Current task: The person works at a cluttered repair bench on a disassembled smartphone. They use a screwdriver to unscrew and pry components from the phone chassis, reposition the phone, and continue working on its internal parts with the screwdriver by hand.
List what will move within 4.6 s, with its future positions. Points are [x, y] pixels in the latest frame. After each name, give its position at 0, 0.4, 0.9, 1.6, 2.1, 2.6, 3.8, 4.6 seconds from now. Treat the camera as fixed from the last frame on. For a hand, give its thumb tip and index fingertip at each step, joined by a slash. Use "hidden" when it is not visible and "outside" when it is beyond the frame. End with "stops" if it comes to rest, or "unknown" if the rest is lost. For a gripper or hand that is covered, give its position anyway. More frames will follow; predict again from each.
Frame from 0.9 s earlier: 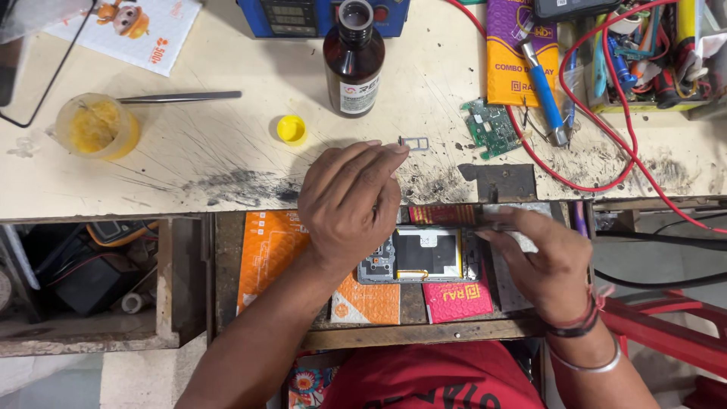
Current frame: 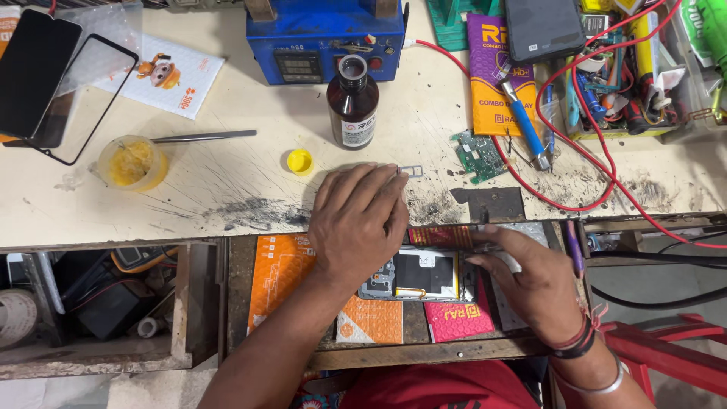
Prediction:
silver precision screwdriver: [475, 247] [470, 249] [474, 252] [489, 163] [439, 151] [455, 162] [455, 176] [481, 161]
left hand: [398, 193]/[402, 174] [405, 198]/[403, 179] [409, 203]/[411, 173] [370, 192]/[378, 170] [376, 191]/[374, 167] [392, 197]/[384, 176] [395, 198]/[391, 190] [400, 196]/[389, 164]
right hand: [478, 260]/[490, 231] [478, 259]/[488, 234] [477, 266]/[485, 236] [465, 175]/[519, 146] [422, 159]/[463, 125] [437, 170]/[483, 135] [439, 185]/[481, 150] [465, 170]/[518, 141]

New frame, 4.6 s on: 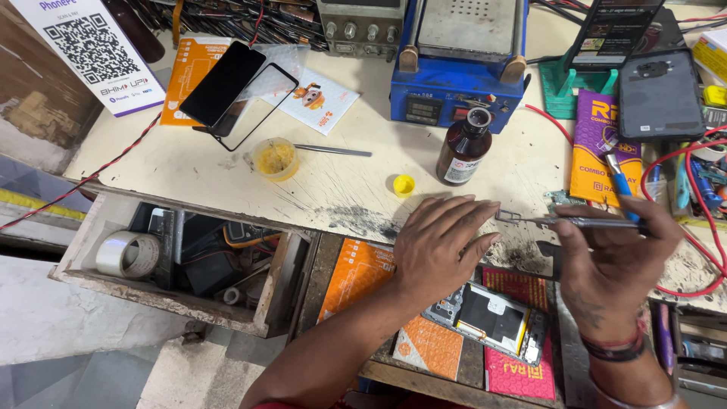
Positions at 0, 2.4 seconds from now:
disassembled smartphone chassis: [484, 316] [500, 319]
left hand: [497, 235]/[493, 205] [486, 344]/[515, 290]
right hand: [565, 227]/[628, 211] [599, 309]/[663, 298]

